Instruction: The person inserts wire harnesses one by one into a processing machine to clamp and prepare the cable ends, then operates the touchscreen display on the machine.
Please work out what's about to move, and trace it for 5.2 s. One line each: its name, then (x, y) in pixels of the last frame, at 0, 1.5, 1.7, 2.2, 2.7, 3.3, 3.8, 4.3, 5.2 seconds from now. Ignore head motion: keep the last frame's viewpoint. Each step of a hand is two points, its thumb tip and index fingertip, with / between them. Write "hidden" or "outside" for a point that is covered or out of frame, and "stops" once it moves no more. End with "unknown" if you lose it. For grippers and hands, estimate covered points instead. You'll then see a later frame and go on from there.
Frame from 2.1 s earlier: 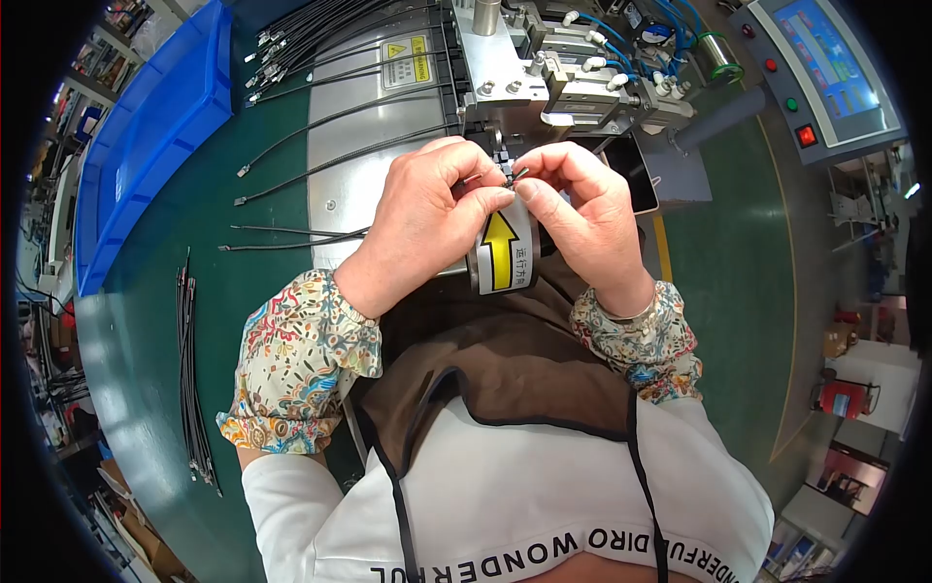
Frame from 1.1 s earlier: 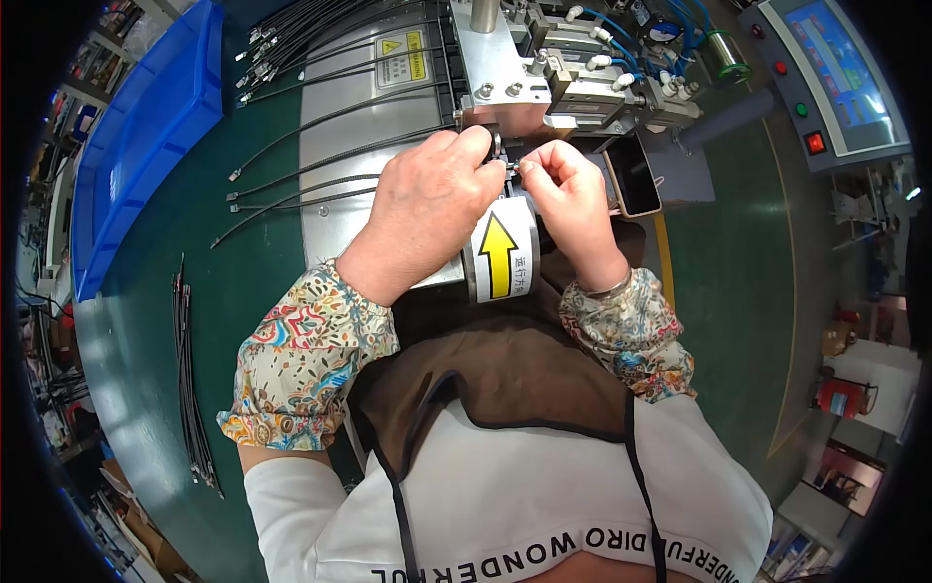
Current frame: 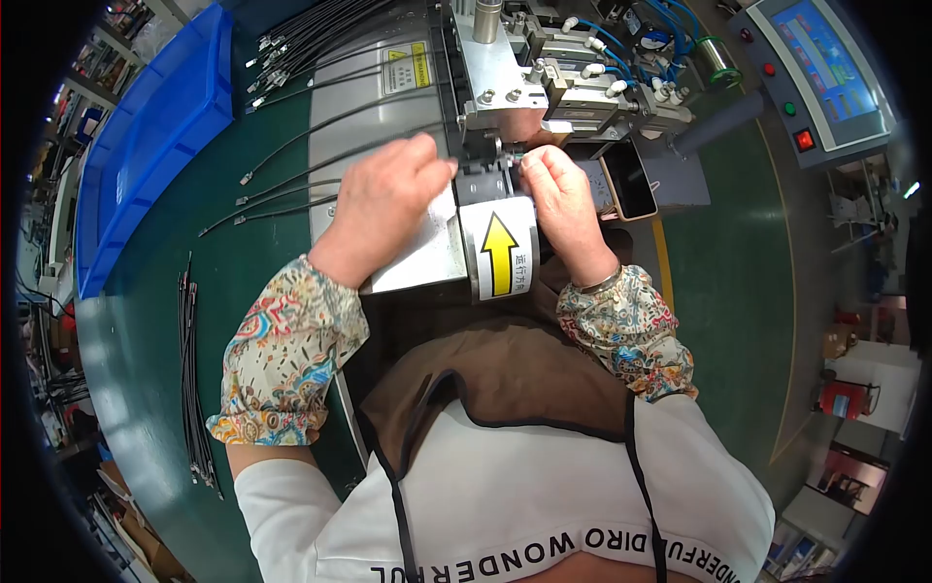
black cable with connector: (338, 181) (351, 159) stops
black cable with connector: (332, 200) (369, 212) (366, 217) (380, 207) (368, 240) (350, 274) (365, 226) (361, 223) (368, 196)
left hand: (439, 176)/(439, 172) (498, 206)/(498, 200) (494, 216)/(489, 209) (494, 216)/(506, 216) (502, 208)/(492, 208) (504, 204)/(490, 206) (472, 190)/(493, 177) (471, 185)/(491, 172) (480, 183)/(487, 175)
right hand: (524, 158)/(521, 173) (527, 208)/(527, 201) (533, 206)/(536, 204) (544, 179)/(548, 183) (529, 190)/(525, 188) (516, 191)/(535, 192) (521, 164)/(525, 170) (523, 170)/(526, 175) (524, 163)/(529, 166)

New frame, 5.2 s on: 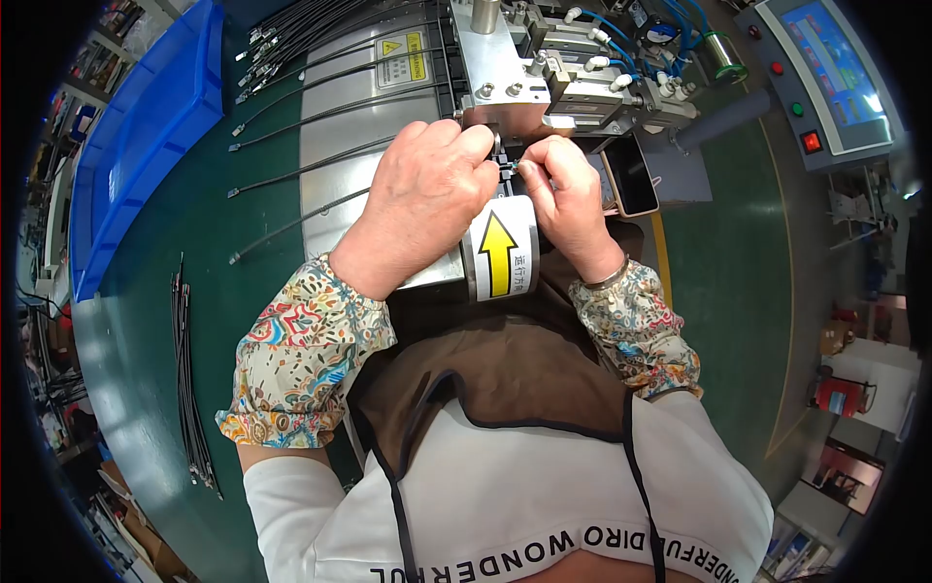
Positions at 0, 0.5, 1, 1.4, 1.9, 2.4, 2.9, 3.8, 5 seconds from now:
black cable with connector: (361, 192) (357, 194) (334, 190) (319, 179) (332, 162) stops
bundle of black cables: (185, 379) (185, 379) (185, 379) (185, 379) (181, 372) (201, 392) (292, 315) (360, 251) (372, 253)
left hand: (478, 181)/(485, 172) (477, 182)/(481, 175) (452, 179)/(460, 172) (379, 165)/(392, 135) (186, 387)/(172, 364) (202, 377)/(196, 363) (415, 282)/(422, 262) (497, 208)/(489, 193) (500, 219)/(501, 200)
right hand: (523, 159)/(529, 162) (525, 159)/(523, 175) (518, 152)/(515, 168) (531, 157)/(527, 161) (393, 429)/(345, 421) (399, 273)/(338, 200) (472, 260)/(404, 176) (528, 203)/(526, 195) (529, 189)/(541, 195)

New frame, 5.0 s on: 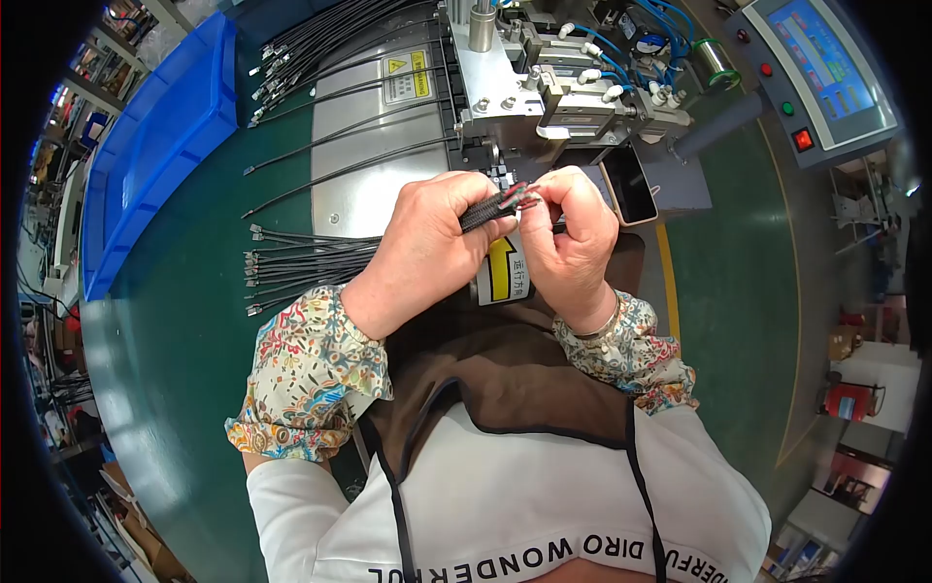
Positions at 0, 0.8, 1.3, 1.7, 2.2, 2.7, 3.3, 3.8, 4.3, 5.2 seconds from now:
bundle of black cables: (379, 255) (369, 193) (369, 195) (372, 189) (376, 183) (347, 188) (356, 258) (361, 247) (356, 247) (361, 238)
black cable with connector: hidden (362, 178) (366, 181) (366, 176) (369, 169) (351, 174) (346, 165) stops
left hand: (498, 224)/(498, 206) (465, 196)/(485, 183) (470, 196)/(482, 184) (475, 194)/(486, 180) (479, 193)/(485, 183) (445, 195)/(456, 186) (496, 213)/(487, 204) (485, 213)/(483, 196) (480, 204)/(472, 208) (472, 220)/(468, 207)
right hand: (524, 196)/(535, 200) (522, 174)/(524, 181) (521, 175)/(527, 184) (520, 167)/(521, 175) (513, 167)/(518, 178) (517, 166)/(515, 180) (516, 206)/(526, 201) (512, 204)/(517, 195) (508, 195)/(509, 188) (502, 197)/(518, 197)

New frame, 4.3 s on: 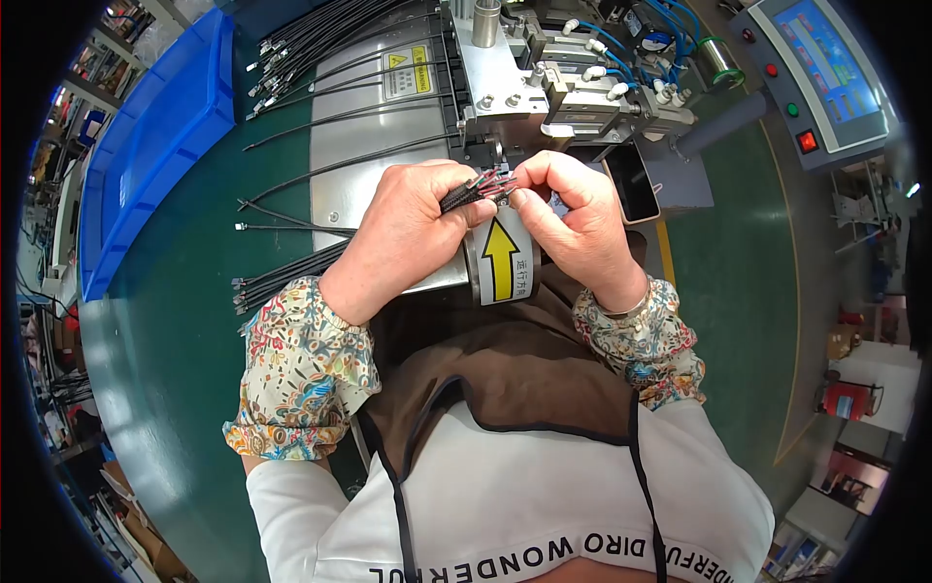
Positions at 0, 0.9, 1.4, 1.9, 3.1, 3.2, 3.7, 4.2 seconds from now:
bundle of black cables: (357, 248) (362, 239) (370, 224) (369, 202) (370, 197) (369, 196) (372, 190) (335, 189)
black cable with connector: hidden (355, 226) (366, 213) (368, 193) (367, 183) (370, 182) (369, 177) (343, 162)
left hand: (483, 204)/(475, 207) (475, 219)/(472, 207) (474, 214)/(503, 184) (470, 198)/(493, 176) (478, 197)/(490, 181) (479, 195)/(489, 181) (481, 193)/(473, 198) (435, 173)/(449, 163)
right hand: (512, 194)/(513, 187) (506, 197)/(522, 198) (526, 174)/(530, 179) (524, 172)/(527, 177) (518, 161)/(525, 162) (517, 161)/(524, 163) (519, 163)/(515, 177) (524, 173)/(527, 164)

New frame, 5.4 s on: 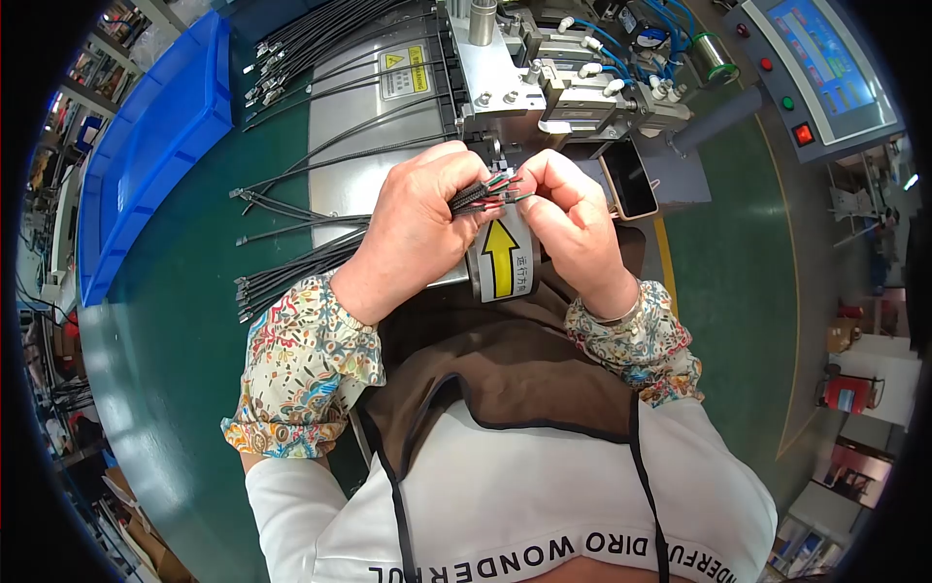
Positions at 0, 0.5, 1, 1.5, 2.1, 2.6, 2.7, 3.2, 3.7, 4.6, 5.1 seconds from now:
bundle of black cables: (364, 243) (361, 248) (367, 219) (372, 200) (374, 195) (370, 197) (372, 197) (329, 203) (350, 254) (361, 255) (362, 248)
black cable with connector: (357, 220) (357, 228) (364, 202) (369, 184) (366, 174) (364, 174) (366, 174) (339, 178) (348, 149) stops
left hand: (489, 205)/(476, 195) (485, 198)/(475, 191) (475, 203)/(500, 184) (477, 192)/(489, 178) (483, 193)/(488, 182) (482, 191)/(485, 184) (485, 191)/(486, 185) (430, 184)/(451, 170) (498, 217)/(496, 202) (496, 213)/(479, 204) (477, 200)/(461, 193)
right hand: (517, 198)/(517, 199) (516, 183)/(513, 177) (530, 168)/(531, 173) (520, 170)/(521, 175) (514, 160)/(517, 169) (530, 153)/(526, 174) (519, 158)/(519, 178) (529, 155)/(521, 173) (521, 200)/(525, 193) (518, 198)/(518, 192) (506, 195)/(515, 199)

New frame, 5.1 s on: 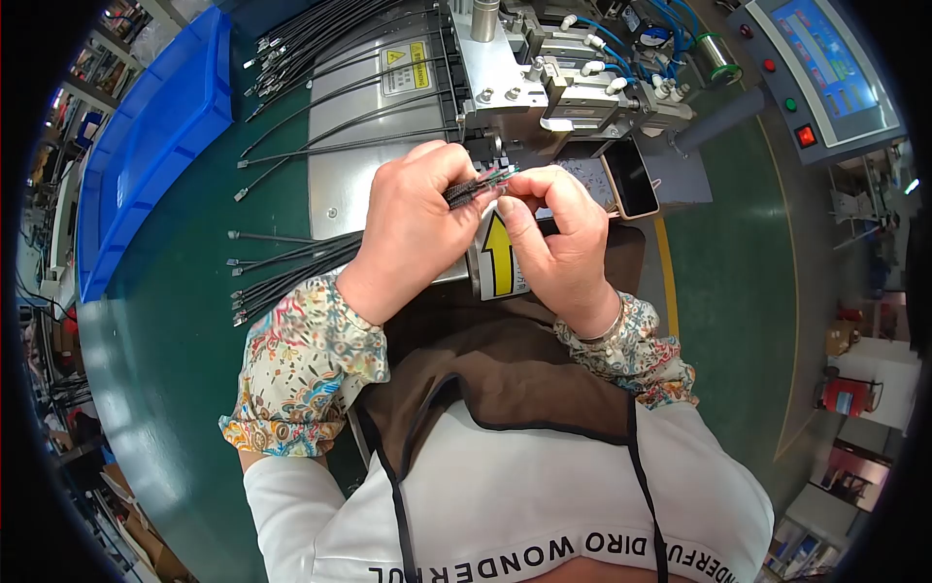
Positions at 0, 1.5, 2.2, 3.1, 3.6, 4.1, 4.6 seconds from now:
bundle of black cables: (361, 245) (370, 200) (335, 206) (357, 243) (364, 243) (369, 243) (374, 254)
black cable with connector: (357, 238) (367, 190) (338, 196) (338, 186) stops
left hand: (477, 197)/(461, 190) (485, 188)/(499, 173) (441, 192)/(458, 178) (498, 202)/(492, 187) (494, 208)/(480, 197) (507, 208)/(483, 197) (500, 249)/(507, 231)
right hand: (507, 193)/(516, 196) (521, 164)/(520, 171) (523, 157)/(518, 174) (519, 198)/(524, 192) (522, 203)/(519, 195) (524, 201)/(524, 194) (533, 231)/(550, 238)

